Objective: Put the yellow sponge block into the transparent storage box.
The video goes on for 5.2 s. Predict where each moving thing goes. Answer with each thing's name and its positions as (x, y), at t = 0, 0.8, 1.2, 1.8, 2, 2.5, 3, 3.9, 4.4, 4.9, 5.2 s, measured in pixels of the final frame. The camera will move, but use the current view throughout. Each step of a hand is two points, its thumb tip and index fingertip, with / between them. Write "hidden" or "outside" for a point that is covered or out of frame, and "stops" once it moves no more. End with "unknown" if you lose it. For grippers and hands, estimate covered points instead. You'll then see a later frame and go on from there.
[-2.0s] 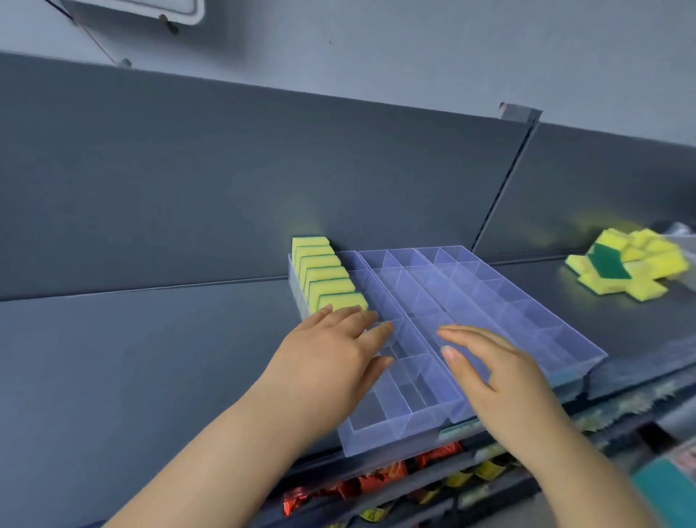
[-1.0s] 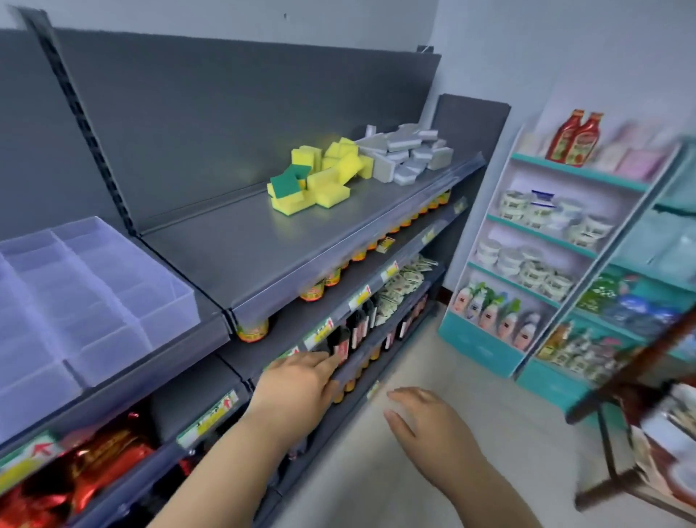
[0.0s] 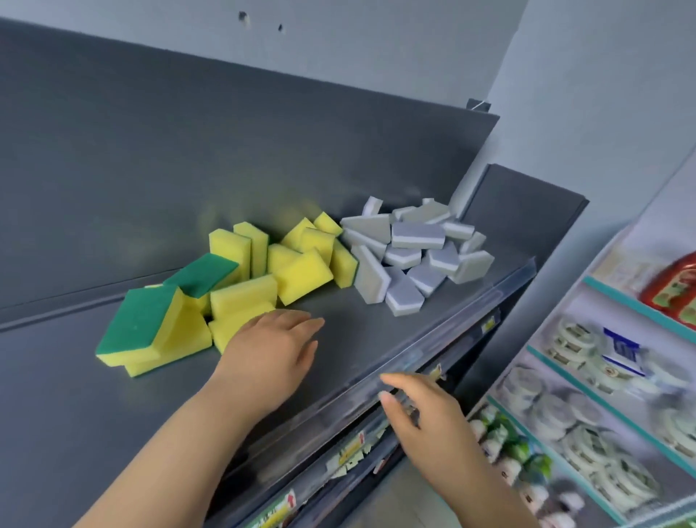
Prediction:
yellow sponge with green scouring side: (303, 277) (303, 277) (324, 249) (361, 293) (352, 298) (344, 286) outside hidden hidden hidden hidden
yellow sponge with green scouring side: (244, 295) (269, 289) (283, 268) (327, 301) (328, 302) (311, 309) outside hidden hidden hidden hidden
left hand: (310, 344)/(312, 333) (277, 286)/(265, 247) (296, 275)/(285, 246) (327, 307)/(341, 270) (342, 305)/(337, 276) (339, 307)/(311, 281) unknown
right hand: (380, 389)/(374, 364) (323, 264)/(321, 240) (347, 252)/(344, 224) (379, 280)/(354, 261) (363, 299)/(348, 270) (357, 289)/(342, 261) outside unknown

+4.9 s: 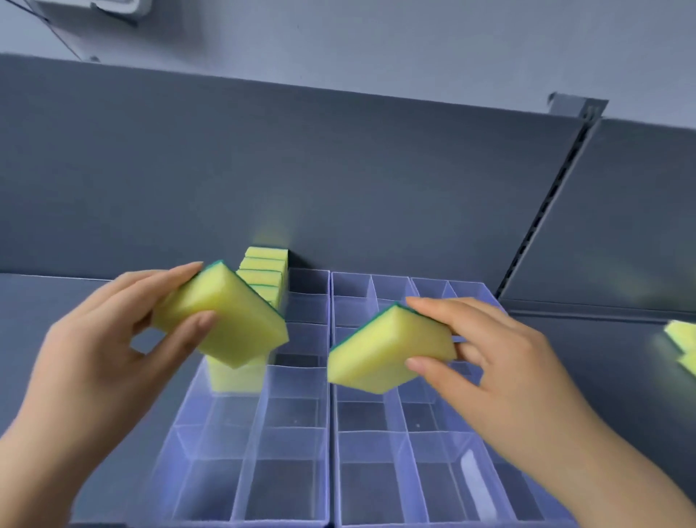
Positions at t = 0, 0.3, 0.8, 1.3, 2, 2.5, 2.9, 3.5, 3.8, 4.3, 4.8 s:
yellow sponge with green scouring side: (389, 348) (295, 316) (206, 337) (200, 361) (209, 381) (200, 412) (237, 367) (221, 351) (222, 357) stops
yellow sponge with green scouring side: (223, 314) (139, 315) (55, 336) (28, 348) (28, 362) (110, 379) (146, 390) (185, 402) (195, 412) (194, 415) (194, 429)
left hand: (205, 315)/(204, 264) (118, 318)/(126, 265) (33, 346)/(43, 289) (19, 351)/(29, 291) (22, 368)/(36, 307) (135, 385)/(145, 324) (160, 391)/(182, 354) (192, 395)/(232, 360) (194, 396)/(227, 365) (205, 390)/(232, 366) (404, 453)/(406, 404)
right hand: (407, 366)/(403, 291) (336, 338)/(333, 274) (249, 341)/(245, 296) (227, 355)/(215, 316) (237, 384)/(231, 353) (270, 350)/(229, 347) (290, 352)/(237, 347) (292, 352)/(237, 334) (294, 358)/(236, 342) (261, 374)/(227, 359) (456, 487)/(422, 428)

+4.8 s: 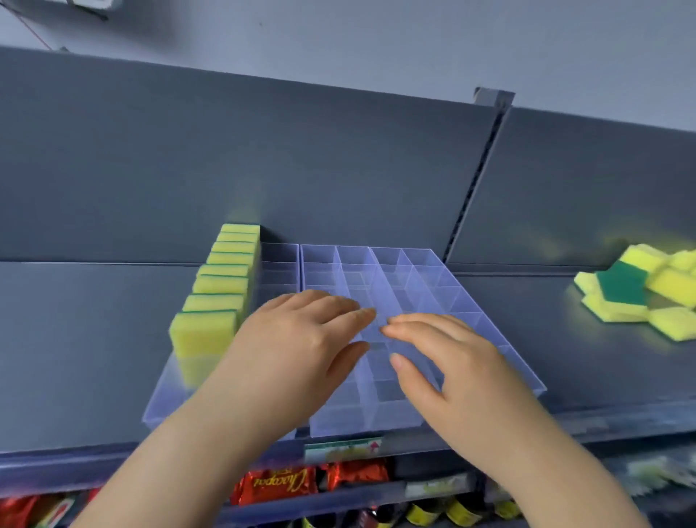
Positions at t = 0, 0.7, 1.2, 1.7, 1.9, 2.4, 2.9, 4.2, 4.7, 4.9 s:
yellow sponge with green scouring side: (674, 322) (674, 322) (674, 322) (674, 322) (674, 322) (668, 327) outside outside outside outside
yellow sponge with green scouring side: (621, 288) (621, 288) (621, 288) (621, 288) (621, 288) (628, 282) outside outside outside outside
left hand: (362, 344)/(364, 319) outside outside outside (685, 323)/(684, 310) (629, 325)/(629, 287) outside outside outside outside
right hand: (395, 354)/(375, 330) outside outside outside outside (684, 316)/(660, 291) outside outside outside outside

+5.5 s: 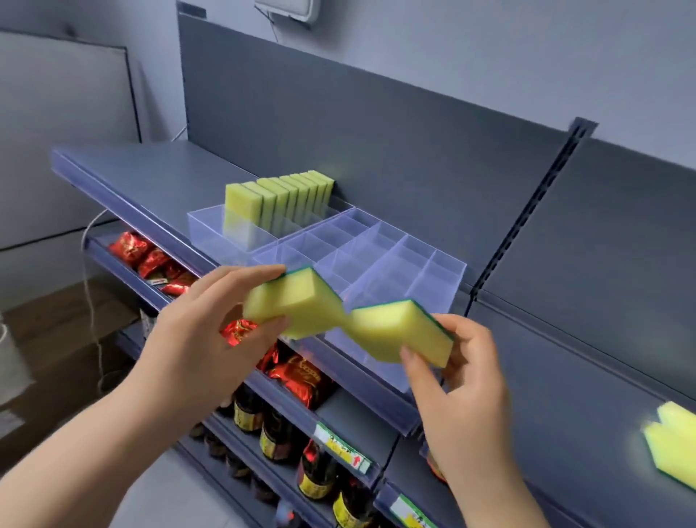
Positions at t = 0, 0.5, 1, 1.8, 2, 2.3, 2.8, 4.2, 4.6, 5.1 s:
yellow sponge with green scouring side: (399, 331) (271, 174) (240, 157) (205, 168) (206, 176) (210, 193) (216, 207) (231, 198) (225, 194) (219, 187)
yellow sponge with green scouring side: (295, 303) (182, 174) (193, 131) (174, 135) (172, 133) (170, 131) (165, 141) (193, 199) stops
left hand: (292, 319)/(288, 268) (173, 193)/(166, 148) (181, 140)/(188, 114) (161, 138)/(176, 118) (159, 137)/(173, 115) (157, 136)/(170, 114) (158, 148)/(178, 126) (196, 196)/(219, 195) stops
right hand: (397, 358)/(425, 323) (275, 194)/(290, 165) (245, 172)/(266, 157) (222, 174)/(234, 165) (225, 192)/(224, 166) (227, 201)/(230, 187) (232, 211)/(238, 204) (262, 223)/(242, 201) (241, 211)/(243, 203) (234, 205)/(240, 198)

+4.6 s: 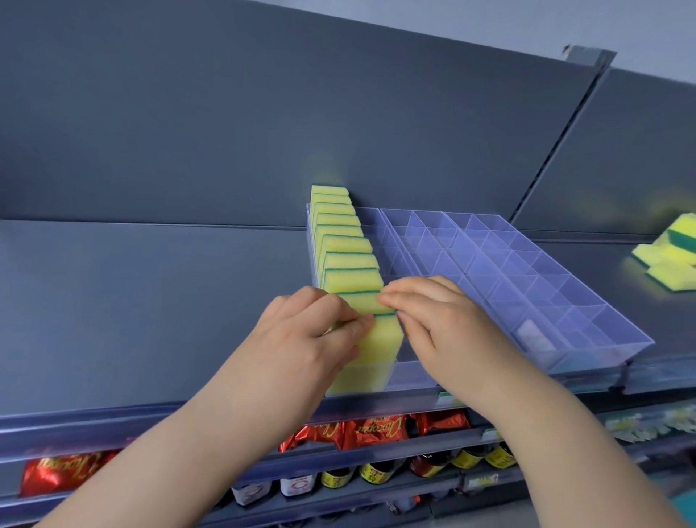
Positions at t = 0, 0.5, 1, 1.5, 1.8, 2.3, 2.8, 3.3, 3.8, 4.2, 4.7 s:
yellow sponge with green scouring side: (369, 352) (368, 350) (356, 334) stops
left hand: (355, 340)/(368, 316) (357, 336)/(365, 317) (490, 335)/(486, 308) outside outside outside outside outside outside outside outside
right hand: (404, 310)/(376, 296) (404, 311)/(379, 293) (518, 334)/(497, 303) outside outside outside outside outside outside outside outside

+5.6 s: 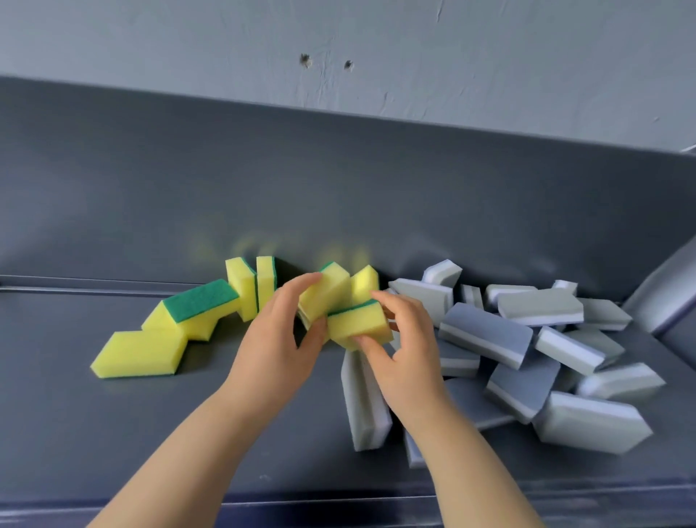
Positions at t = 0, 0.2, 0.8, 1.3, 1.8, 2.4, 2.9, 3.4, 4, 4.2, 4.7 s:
yellow sponge with green scouring side: (324, 294) (311, 294) outside outside outside outside outside outside outside outside outside
yellow sponge with green scouring side: (359, 323) (377, 323) outside outside outside outside outside outside outside outside outside
left hand: (321, 321)/(325, 277) (301, 316)/(299, 277) outside outside outside outside outside outside outside outside outside
right hand: (354, 334)/(368, 289) (377, 333)/(395, 304) outside outside outside outside outside outside outside outside outside

